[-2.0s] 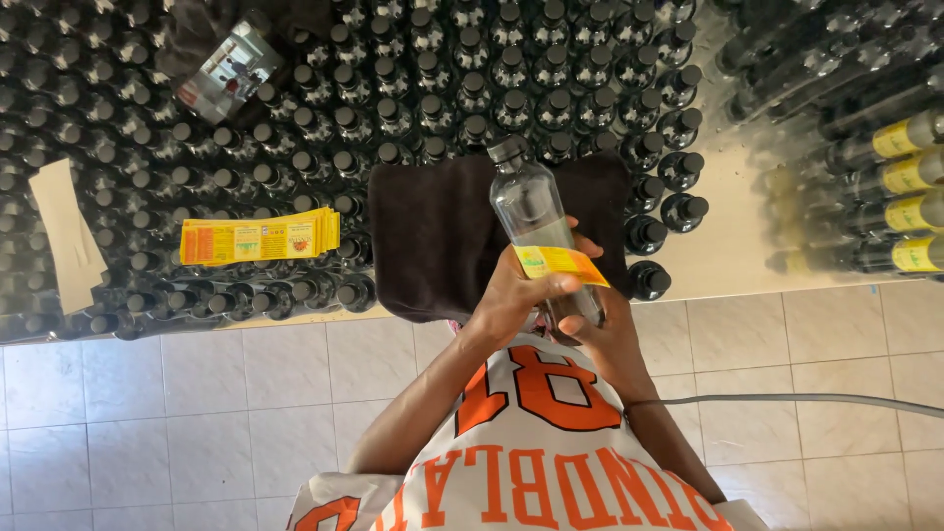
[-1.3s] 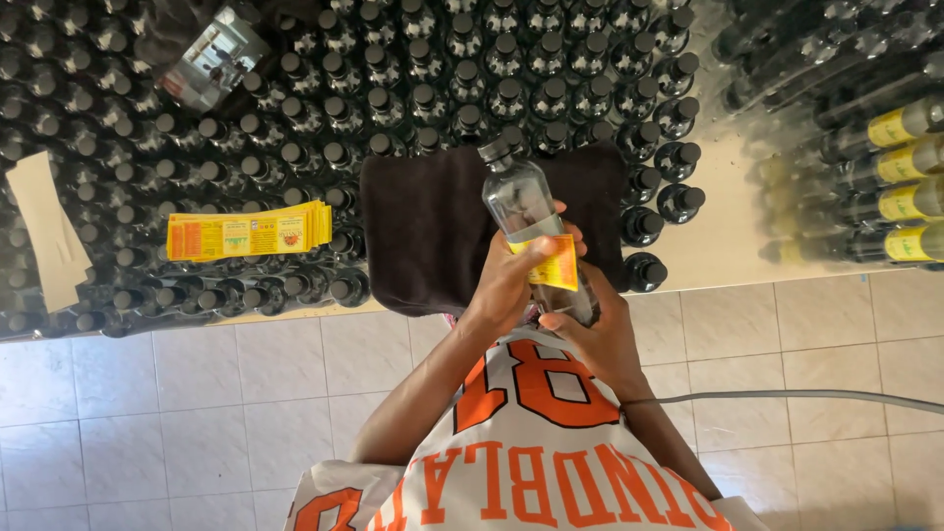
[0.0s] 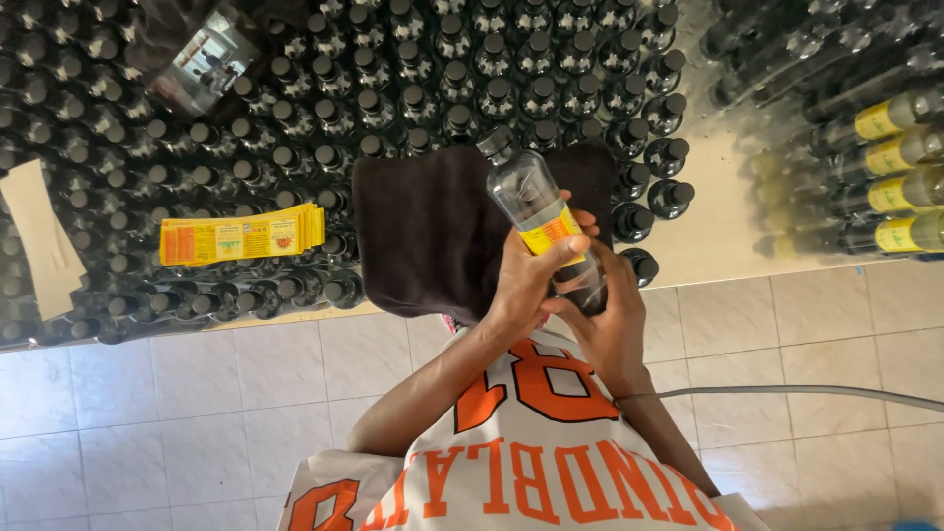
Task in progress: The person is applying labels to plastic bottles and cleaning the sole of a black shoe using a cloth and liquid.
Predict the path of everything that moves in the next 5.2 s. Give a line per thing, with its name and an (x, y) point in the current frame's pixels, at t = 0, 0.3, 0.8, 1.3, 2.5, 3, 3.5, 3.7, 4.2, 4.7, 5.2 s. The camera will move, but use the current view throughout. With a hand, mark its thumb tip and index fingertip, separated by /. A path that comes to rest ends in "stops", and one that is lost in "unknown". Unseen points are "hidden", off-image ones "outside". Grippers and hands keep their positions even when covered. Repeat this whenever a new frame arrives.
clear bottle with black cap and yellow label: (544, 221) (546, 219) (554, 216) (641, 249) (806, 116) (834, 124) stops
clear plastic bottle with black cap: (668, 198) (668, 198) (668, 198) (668, 198) (668, 198) (668, 198) (670, 203) (688, 212) (737, 259) (507, 211) (462, 232)
left hand: (583, 242)/(566, 193) (583, 231)/(566, 198) (595, 235)/(575, 204) (646, 309)/(621, 239) (580, 314)/(573, 272) (565, 313)/(560, 279) (548, 314)/(548, 285) (545, 315)/(547, 287) (499, 313)/(501, 283) (453, 305)/(456, 280) (460, 296)/(455, 273)
right hand: (534, 311)/(586, 245) (533, 308)/(592, 242) (551, 284)/(599, 240) (761, 270)/(762, 215) (820, 109)/(835, 91) (867, 121)/(914, 86) (656, 213)/(676, 189) (677, 215)/(702, 198) (851, 190)/(850, 156) (504, 107)/(511, 134) (491, 131)/(517, 125)

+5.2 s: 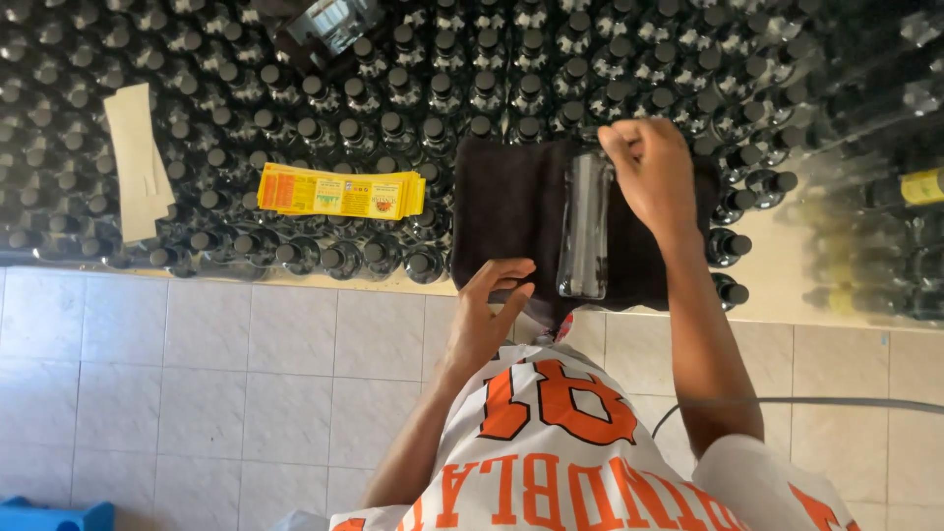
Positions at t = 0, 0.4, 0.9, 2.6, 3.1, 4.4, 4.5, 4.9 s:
yellow printed label: (341, 193) (341, 193) (341, 193) (341, 193) (341, 193) (313, 192) (311, 192) (519, 229)
left hand: (533, 288)/(531, 265) (565, 261)/(624, 266) (602, 357)/(581, 233) (648, 414)/(676, 288) (403, 190)/(374, 147) (360, 210)/(362, 204) (361, 209)/(360, 203) (471, 220)/(462, 208)
right hand: (596, 134)/(616, 135) (562, 261)/(587, 201) (559, 370)/(545, 278) (723, 325)/(667, 190) (583, 322)/(561, 295) (601, 293)/(581, 279) (601, 291)/(580, 276) (562, 273)/(576, 230)

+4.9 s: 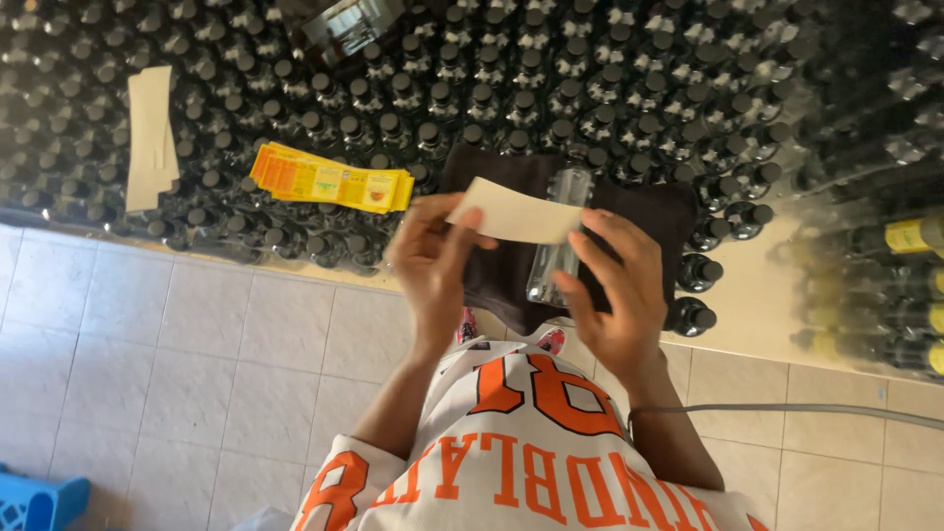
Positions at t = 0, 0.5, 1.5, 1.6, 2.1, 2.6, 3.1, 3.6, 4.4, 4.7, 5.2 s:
clear plastic bottle with black cap: (561, 236) (561, 236) (561, 236) (561, 236) (561, 236) (561, 236) (561, 236) (561, 236) (561, 236) (561, 236) (598, 233)
yellow printed label: (518, 215) (623, 267) (625, 261) (647, 273) (742, 268) (611, 270) (742, 262) (833, 288) (569, 209) (422, 204) (429, 233)
white label backing paper: (518, 215) (618, 268) (619, 263) (634, 277) (722, 284) (581, 281) (195, 158) (220, 125) stops
left hand: (475, 216)/(467, 204) (581, 262)/(576, 247) (602, 235)/(582, 200) (629, 253)/(611, 209) (671, 335)/(697, 290) (556, 269)/(565, 267) (172, 197)/(189, 189) (136, 155)/(125, 157) (518, 242)/(520, 227) (380, 218)/(388, 215) (390, 240)/(395, 239)
right hand: (557, 269)/(572, 229) (588, 270)/(606, 237) (685, 320)/(670, 293) (701, 300)/(693, 271) (748, 322)/(753, 310) (618, 307)/(618, 296) (859, 308)/(851, 265) (887, 338)/(899, 312) (632, 294)/(620, 259) (580, 233)/(621, 211) (582, 233)/(628, 207)

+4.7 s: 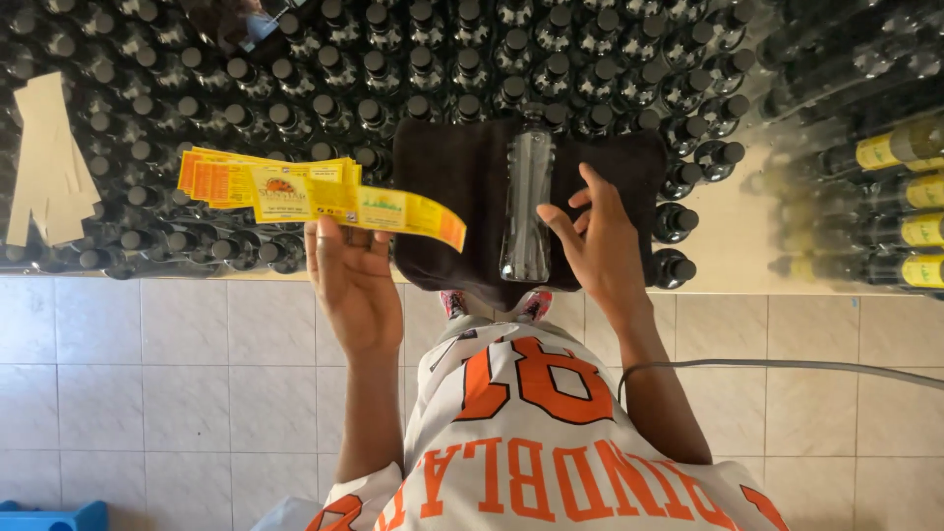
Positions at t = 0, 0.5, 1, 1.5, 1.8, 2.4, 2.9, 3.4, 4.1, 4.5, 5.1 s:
clear plastic bottle with black cap: (528, 202) (562, 205) (583, 205) (587, 206) (581, 199) (572, 202) (585, 203) (566, 206) stops
yellow printed label: (361, 207) (380, 235) (404, 231) (410, 234) (409, 235) (416, 232) (430, 230) (499, 210) (563, 203) (549, 201) (549, 203)
left hand: (323, 225)/(332, 219) (343, 244)/(349, 241) (362, 234)/(366, 230) (371, 234)/(376, 231) (371, 237)/(377, 235) (375, 232)/(380, 229) (390, 228)/(393, 225) (455, 218)/(455, 214) (515, 204)/(511, 199) (513, 199)/(500, 207) (512, 197)/(498, 202)
right hand: (544, 204)/(587, 172) (549, 200)/(595, 163) (551, 201)/(608, 164) (549, 205)/(618, 156) (566, 200)/(620, 144) (562, 197)/(608, 158) (561, 208)/(604, 159) (612, 215)/(611, 198) (583, 214)/(587, 215) (567, 201)/(574, 208) (562, 206)/(571, 215)

